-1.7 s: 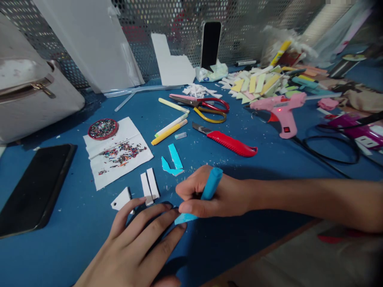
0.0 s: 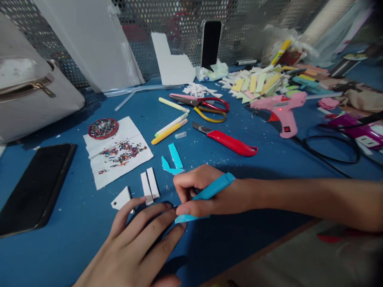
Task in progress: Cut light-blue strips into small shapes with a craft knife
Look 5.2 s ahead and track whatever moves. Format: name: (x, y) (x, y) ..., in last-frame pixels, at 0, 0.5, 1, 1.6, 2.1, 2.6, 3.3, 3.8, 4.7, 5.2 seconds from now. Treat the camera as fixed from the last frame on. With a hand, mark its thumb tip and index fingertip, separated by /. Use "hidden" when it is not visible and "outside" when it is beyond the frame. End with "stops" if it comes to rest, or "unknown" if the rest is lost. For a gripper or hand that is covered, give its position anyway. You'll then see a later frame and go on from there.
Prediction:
blue marker pen: (211, 191) (209, 190) (210, 190) (209, 189) (210, 188) (210, 186) (209, 182) stops
right hand: (179, 222)/(196, 208) (179, 221)/(198, 208) (177, 219)/(196, 206) (178, 220)/(197, 207) (178, 217)/(200, 205) (179, 212)/(202, 203) (177, 204)/(204, 197) (178, 202)/(203, 197) stops

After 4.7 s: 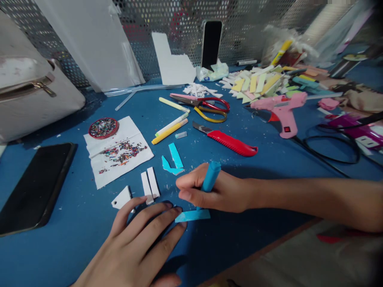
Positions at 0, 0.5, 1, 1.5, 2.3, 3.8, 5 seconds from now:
blue marker pen: (209, 182) (209, 181) (209, 182) (223, 175) (213, 180) stops
light-blue strip: (193, 215) (193, 216) (193, 215) (196, 212) (190, 204) (194, 205) (193, 205)
left hand: (181, 273)/(186, 228) (181, 274)/(186, 228) (181, 273)/(186, 228) (183, 273)/(189, 227) (179, 274)/(184, 223) stops
right hand: (178, 200)/(205, 196) (179, 201)/(204, 198) (179, 199)/(204, 197) (186, 181)/(196, 189) (180, 182)/(203, 190) (181, 191)/(203, 192) (181, 193)/(205, 194)

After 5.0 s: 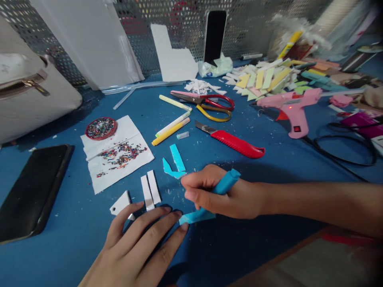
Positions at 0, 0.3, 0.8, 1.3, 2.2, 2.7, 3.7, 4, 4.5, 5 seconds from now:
left hand: (181, 286)/(186, 230) (181, 286)/(186, 230) (181, 286)/(186, 230) outside/(186, 230) outside/(186, 231) outside/(187, 232) (180, 285)/(186, 231) (180, 284)/(186, 230) (180, 286)/(186, 231) (171, 266)/(186, 232)
right hand: (184, 202)/(210, 202) (184, 202)/(211, 203) (183, 198)/(209, 203) (183, 198)/(209, 205) (183, 196)/(209, 205) (182, 201)/(202, 202) (183, 202)/(207, 203) (183, 201)/(207, 202) (182, 201)/(204, 202) (183, 205)/(203, 202)

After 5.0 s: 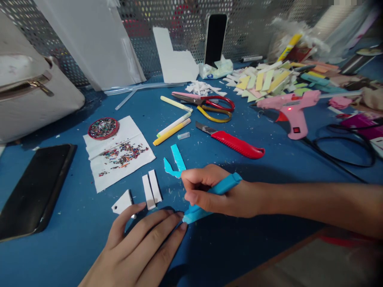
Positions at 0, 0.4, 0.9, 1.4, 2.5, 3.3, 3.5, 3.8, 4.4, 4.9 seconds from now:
light-blue strip: (198, 214) (204, 231) (204, 231) (204, 231) (204, 232) (203, 232) (203, 232) (204, 232) (201, 230) (201, 230)
left hand: (172, 264)/(186, 230) (180, 285)/(185, 230) (178, 279)/(185, 230) (179, 278)/(186, 231) (179, 284)/(185, 231) (179, 278)/(186, 231) (179, 274)/(186, 231) (178, 271)/(191, 234) outside/(198, 239) outside/(198, 238)

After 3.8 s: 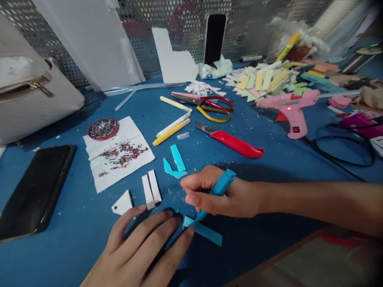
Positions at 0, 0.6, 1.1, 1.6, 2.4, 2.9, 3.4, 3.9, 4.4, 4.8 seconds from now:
blue marker pen: (217, 191) (215, 192) (216, 193) (215, 193) (212, 195) (213, 194) (229, 177) (241, 162) (256, 164) (261, 170)
light-blue strip: (203, 231) (200, 229) (200, 229) (201, 229) (201, 230) (201, 230) (200, 231) (203, 233) (171, 180) (188, 170)
left hand: (178, 270)/(191, 234) outside/(197, 239) outside/(198, 237) outside/(197, 238) outside/(197, 238) outside/(198, 237) (184, 272)/(198, 240) (184, 220)/(194, 219) (156, 166)/(167, 170) (175, 156)/(185, 158)
right hand: (183, 204)/(208, 202) (184, 205)/(205, 201) (183, 210)/(206, 203) (183, 212)/(205, 205) (182, 218)/(202, 209) (182, 217)/(201, 208) (203, 167)/(208, 191) (220, 141)/(218, 171) (233, 149)/(233, 173) (235, 160)/(236, 179)

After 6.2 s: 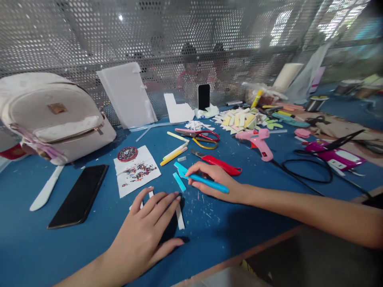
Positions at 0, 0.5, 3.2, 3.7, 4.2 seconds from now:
blue marker pen: (207, 183) (205, 206) stops
white strip: (180, 216) (180, 217) (191, 205) stops
left hand: (182, 242)/(183, 202) (180, 262)/(183, 215) unknown
right hand: (194, 186)/(187, 179) (190, 214)/(176, 203) unknown

